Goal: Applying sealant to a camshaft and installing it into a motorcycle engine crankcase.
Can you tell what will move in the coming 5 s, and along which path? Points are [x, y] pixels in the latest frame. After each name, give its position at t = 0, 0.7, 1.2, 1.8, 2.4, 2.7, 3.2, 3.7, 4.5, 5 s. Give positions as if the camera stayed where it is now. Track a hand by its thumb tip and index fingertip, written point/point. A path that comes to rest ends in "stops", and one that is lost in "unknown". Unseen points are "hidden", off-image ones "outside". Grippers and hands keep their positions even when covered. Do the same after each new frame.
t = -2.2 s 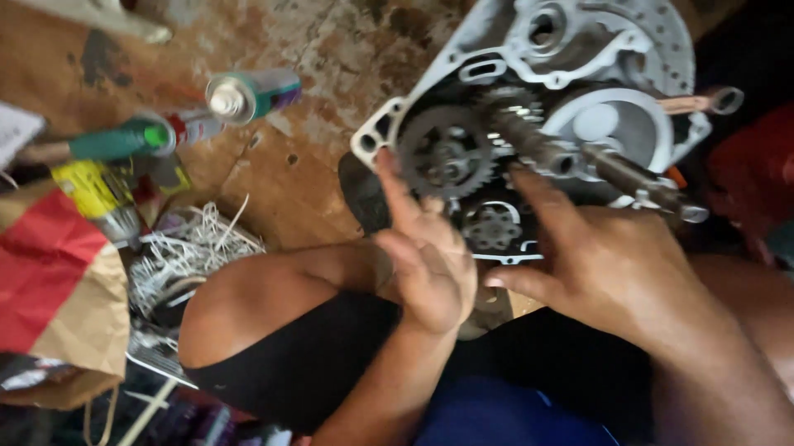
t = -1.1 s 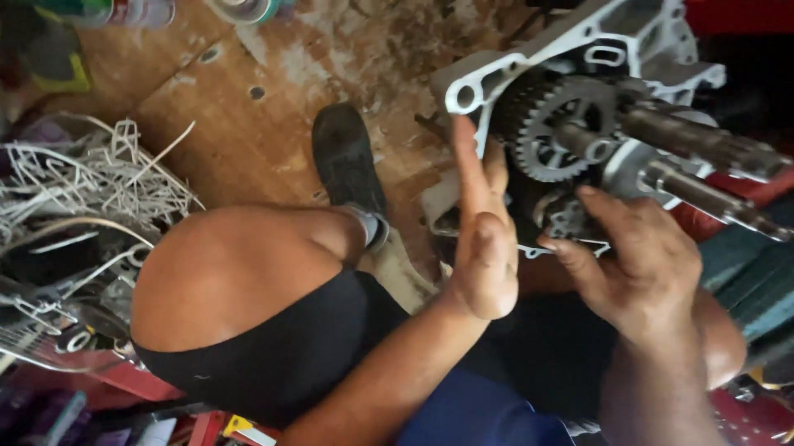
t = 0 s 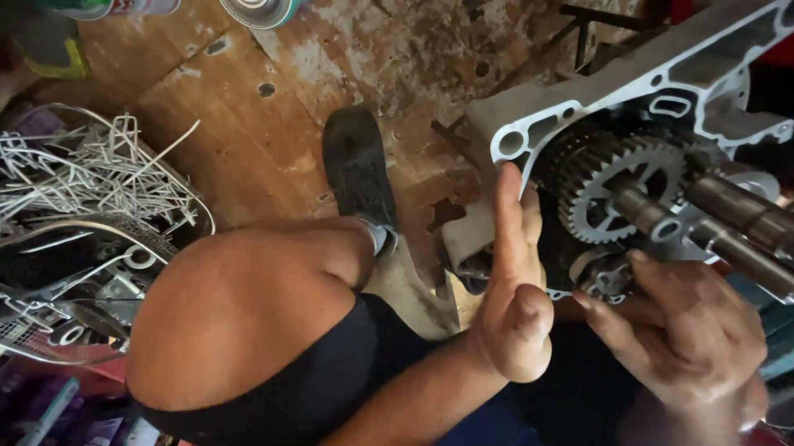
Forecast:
shift drum with star-shaped end: [604, 274] [595, 269] [597, 268] [621, 280] [600, 278] [602, 276] [602, 276] [602, 276] [596, 276] [602, 275]
left hand: [526, 299]/[504, 178] [505, 289]/[501, 166] [515, 292]/[506, 160] [502, 283]/[506, 161] [524, 306]/[515, 177] [527, 311]/[511, 171] [516, 312]/[514, 170] [524, 294]/[505, 160] [523, 305]/[506, 166] [528, 306]/[514, 173]
right hand: [580, 303]/[639, 262] [561, 295]/[631, 265] [551, 308]/[643, 264] [582, 298]/[645, 254] [580, 311]/[641, 267] [567, 310]/[647, 250] [535, 323]/[594, 232] [536, 330]/[617, 196] [554, 304]/[633, 301] [568, 286]/[629, 263]

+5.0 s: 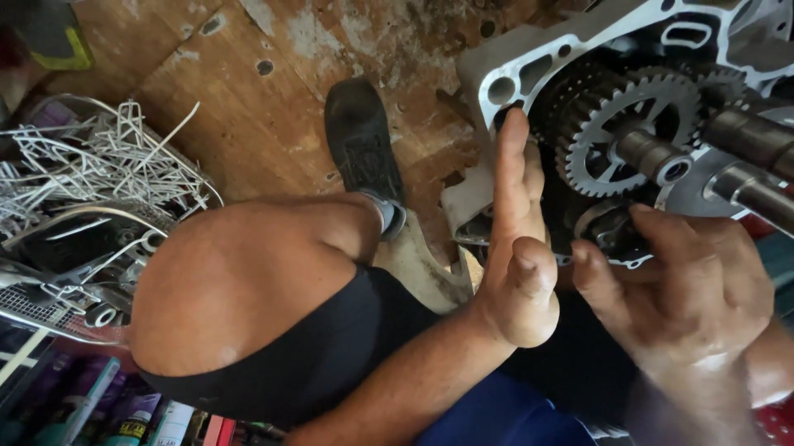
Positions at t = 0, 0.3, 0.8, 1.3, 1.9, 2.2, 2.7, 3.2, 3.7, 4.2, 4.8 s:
left hand: [519, 255]/[511, 122] [527, 257]/[514, 122] [516, 253]/[511, 118] [517, 250]/[511, 114] [509, 246]/[504, 118] [520, 229]/[507, 107] [511, 223]/[493, 102] [520, 242]/[498, 109] [501, 287]/[502, 145] [496, 282]/[521, 153] [504, 252]/[500, 152]
right hand: [575, 244]/[643, 217] [581, 244]/[645, 221] [577, 236]/[631, 213] [568, 243]/[647, 214] [582, 252]/[631, 211] [572, 269]/[669, 192] [573, 282]/[632, 193] [546, 272]/[621, 179] [539, 282]/[607, 145] [536, 294]/[567, 254] [541, 298]/[586, 206]

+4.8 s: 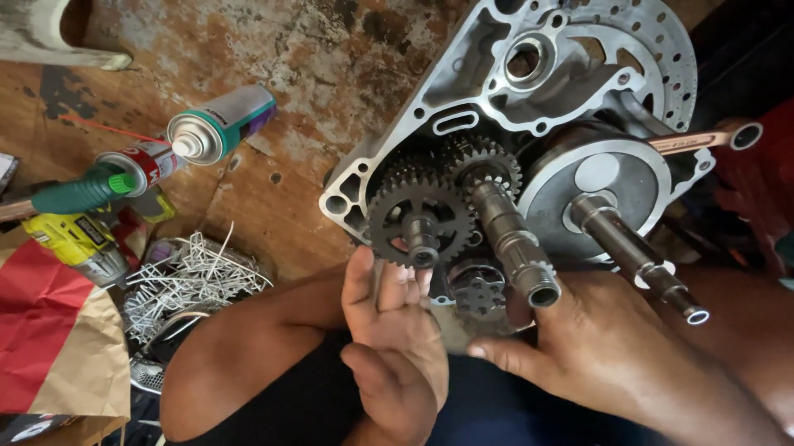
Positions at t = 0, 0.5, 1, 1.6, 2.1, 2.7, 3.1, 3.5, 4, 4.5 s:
left hand: [344, 347]/[366, 252] [395, 353]/[359, 235] [373, 329]/[374, 222] [346, 340]/[362, 209] [422, 302]/[365, 199] [342, 321]/[368, 196] [333, 316]/[378, 193] [367, 306]/[402, 214] [380, 315]/[369, 224] [376, 318]/[379, 225]
right hand: [479, 353]/[505, 257] [466, 324]/[519, 224] [452, 334]/[544, 286] [460, 335]/[515, 270] [467, 335]/[517, 256] [465, 341]/[491, 219] [464, 337]/[524, 287] [472, 334]/[487, 214] [472, 340]/[498, 245] [476, 333]/[533, 321]

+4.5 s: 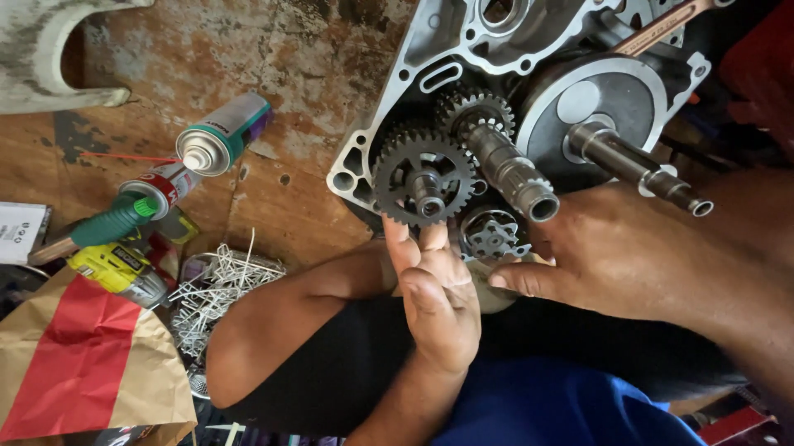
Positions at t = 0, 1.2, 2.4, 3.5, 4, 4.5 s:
thin steel rod: hidden hidden hidden hidden [661, 215] [641, 171]
left hand: [404, 276]/[392, 194] outside/[369, 376] [539, 415]/[525, 359] [624, 445]/[627, 394] outside/[640, 395] outside
right hand: [502, 282]/[556, 261] outside unknown

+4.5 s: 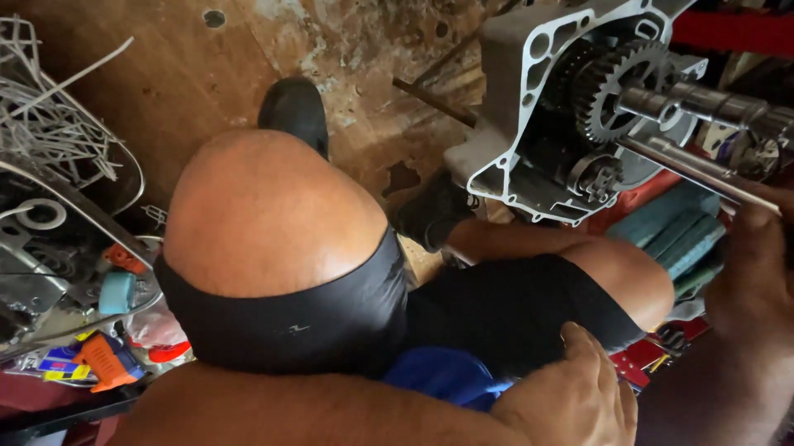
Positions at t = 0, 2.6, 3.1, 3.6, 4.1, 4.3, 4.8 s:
thin steel rod: [697, 175] hidden [656, 138] [647, 136] hidden hidden hidden
left hand: [605, 412]/[622, 383] [625, 430]/[636, 396] [624, 431]/[632, 405] [620, 425]/[624, 402] [612, 417]/[623, 385] [602, 420]/[612, 387] [608, 409]/[616, 359]

